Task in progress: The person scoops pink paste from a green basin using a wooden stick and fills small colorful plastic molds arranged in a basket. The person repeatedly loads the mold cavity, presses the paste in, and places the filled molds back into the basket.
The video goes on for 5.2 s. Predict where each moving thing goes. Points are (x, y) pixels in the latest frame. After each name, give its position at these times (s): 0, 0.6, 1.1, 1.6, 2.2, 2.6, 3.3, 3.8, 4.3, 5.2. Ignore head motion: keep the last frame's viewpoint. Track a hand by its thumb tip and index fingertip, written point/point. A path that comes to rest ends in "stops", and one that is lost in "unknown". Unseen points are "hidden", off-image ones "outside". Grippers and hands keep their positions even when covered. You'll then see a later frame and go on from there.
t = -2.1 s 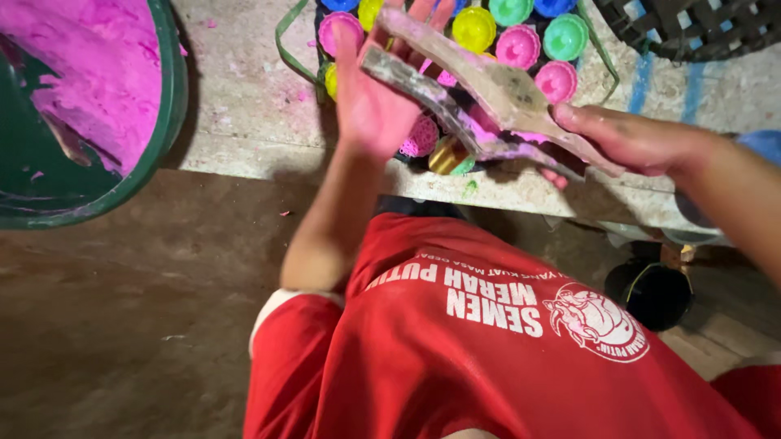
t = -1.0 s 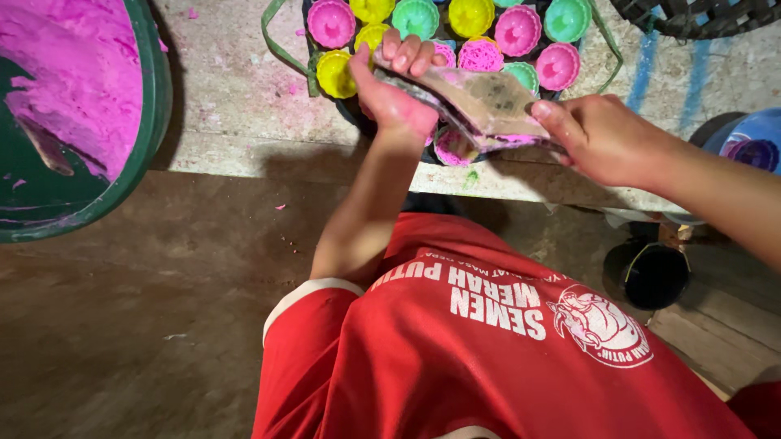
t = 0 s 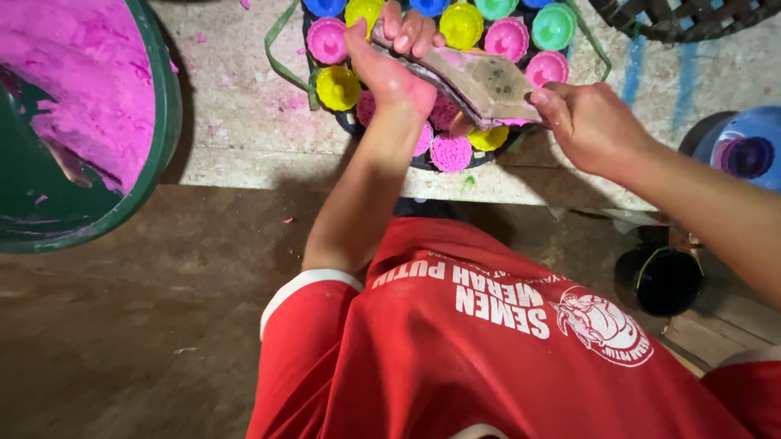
wooden hand press with brass nozzle: (486, 90) (541, 56) (629, 106) (647, 140) outside outside outside outside outside outside
flat wooden stick: (67, 163) (67, 163) (67, 163) (67, 163) (67, 163) (67, 163) outside (65, 167) (148, 164) outside
left hand: (361, 7)/(392, 30) (421, 177)/(438, 124) (460, 178)/(472, 106) (500, 165)/(521, 123) (363, 388)/(395, 355) outside outside outside outside outside
right hand: (538, 92)/(554, 118) (596, 83)/(576, 122) (651, 165)/(583, 165) (627, 216)/(589, 204) outside/(522, 407) outside outside outside outside outside

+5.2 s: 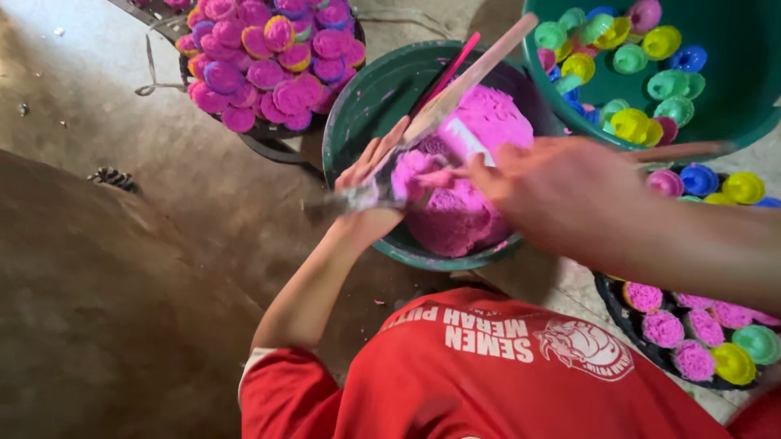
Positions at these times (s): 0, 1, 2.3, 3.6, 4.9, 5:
wooden hand press with brass nozzle: (409, 159) (383, 153) (374, 124) (391, 161) (579, 184) (647, 218)
flat wooden stick: (561, 163) (580, 144) (494, 177) (558, 190) (449, 155) (449, 155)
left hand: (417, 188)/(406, 153) (398, 172)/(388, 144) (375, 135)/(350, 95) (407, 179)/(396, 138) (516, 246)/(552, 229) (583, 268)/(605, 240)
right hand: (524, 199)/(480, 164) (559, 177)/(513, 151) (508, 183)/(498, 178) (498, 209)/(482, 187) (693, 152)/(650, 60) outside/(758, 89)

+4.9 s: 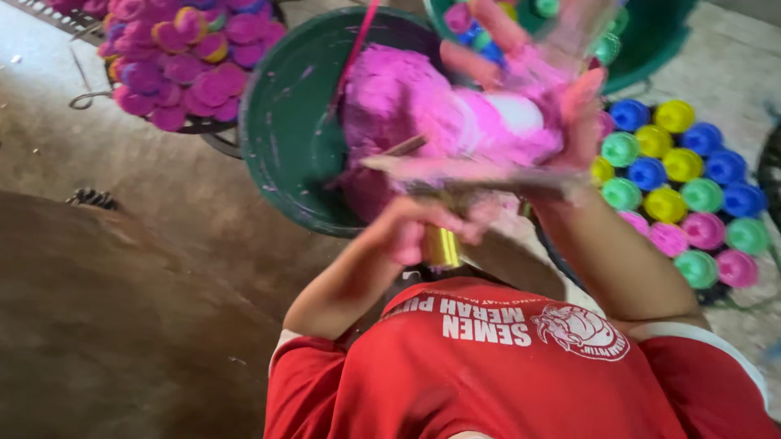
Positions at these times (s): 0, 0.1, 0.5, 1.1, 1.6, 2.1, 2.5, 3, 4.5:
wooden hand press with brass nozzle: (494, 152) (563, 177) (757, 267) outside outside outside outside outside outside
left hand: (449, 224)/(483, 201) (515, 236)/(535, 205) (713, 279)/(713, 241) outside (742, 148)/(776, 147) (728, 147)/(750, 153) (734, 151)/(761, 155) (739, 143)/(764, 150) (768, 125)/outside
right hand: (582, 104)/(541, 14) (694, 122)/(645, 30) outside outside outside outside outside outside outside

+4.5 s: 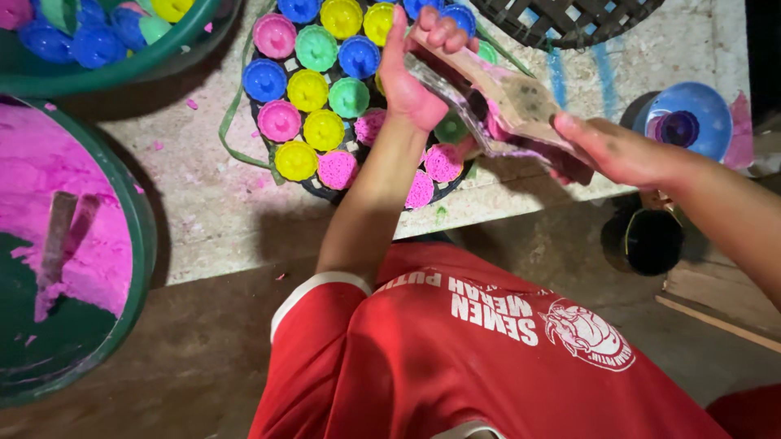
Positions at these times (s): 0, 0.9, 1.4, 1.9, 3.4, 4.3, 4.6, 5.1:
wooden hand press with brass nozzle: (503, 110) (487, 105) (490, 97) (500, 85) (625, 164) (508, 425) outside outside
left hand: (391, 8)/(426, 27) (387, 5)/(407, 33) outside/(410, 25) outside/(421, 14) (444, 131)/(438, 128) (492, 403)/(511, 358) outside outside
right hand: (558, 119)/(544, 166) (526, 120)/(531, 153) (525, 113)/(531, 143) (537, 105)/(550, 132) (638, 213)/(590, 193) (588, 366)/(580, 350) outside outside

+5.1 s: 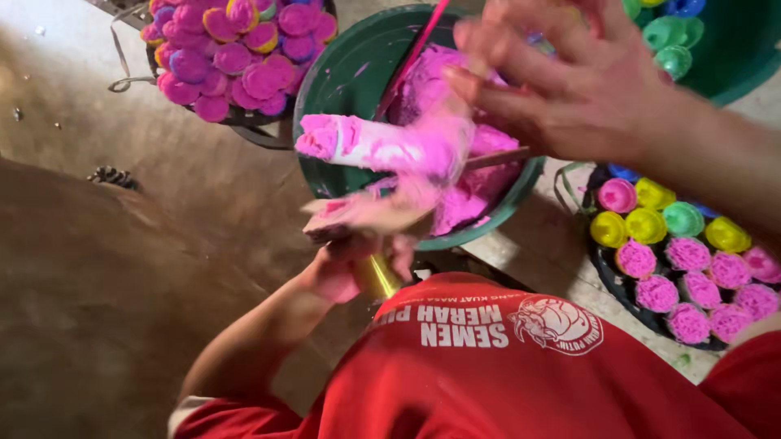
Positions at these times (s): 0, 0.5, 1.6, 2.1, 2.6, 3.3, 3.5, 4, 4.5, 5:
wooden hand press with brass nozzle: (397, 177) (310, 153) (349, 158) (322, 142) (324, 132) (351, 139) (332, 127) (283, 100) (266, 93) (283, 88)
flat wooden stick: (476, 163) (474, 135) (509, 134) (486, 149) (509, 126) (475, 157) (507, 149) (433, 165) (402, 152) (401, 161)
left hand: (381, 239)/(388, 223) (344, 163)/(320, 150) (365, 182)/(357, 147) (348, 166)/(336, 138) (344, 150)/(323, 113) (373, 180)/(353, 114) (346, 145)/(328, 102) (315, 120)/(290, 88) (297, 114)/(279, 95) (318, 109)/(301, 76)
right hand: (516, 121)/(501, 94) (482, 147)/(462, 135) (498, 148)/(488, 138) (476, 162)/(451, 143) (509, 153)/(483, 129) (422, 169)/(407, 146) (473, 170)/(452, 150) (449, 182)/(437, 183) (434, 179)/(408, 148) (429, 184)/(410, 149)

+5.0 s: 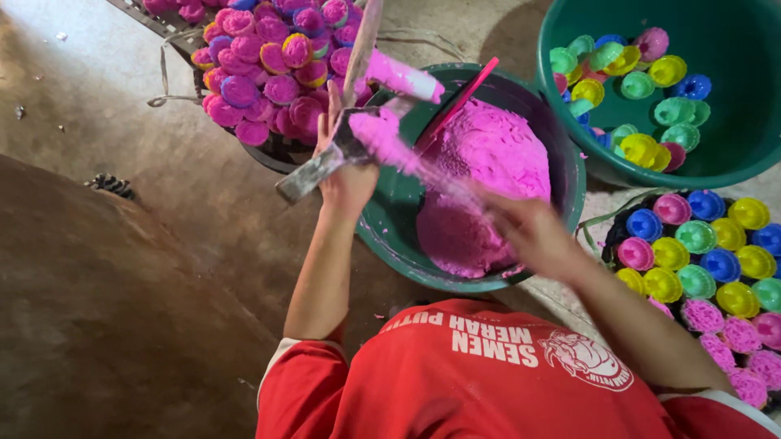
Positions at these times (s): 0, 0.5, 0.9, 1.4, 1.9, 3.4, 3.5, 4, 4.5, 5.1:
wooden hand press with brass nozzle: (354, 116) (371, 136) (413, 181) (412, 179) (397, 157) (465, 165) (590, 207) outside outside outside
flat wooden stick: (464, 195) (491, 184) (538, 196) (521, 206) (531, 197) (478, 187) stops
left hand: (385, 138)/(374, 106) (381, 136)/(360, 100) (431, 205)/(420, 149) (425, 209)/(422, 153) (410, 181)/(397, 133) (450, 227)/(474, 201) (521, 267)/(551, 249) (757, 351)/(767, 301) outside outside
right hand: (490, 220)/(472, 183) (506, 199)/(490, 180) (479, 220)/(467, 196) (468, 212)/(462, 196) (490, 205)/(469, 175) (541, 207)/(568, 124) (740, 196)/(666, 106) outside outside outside

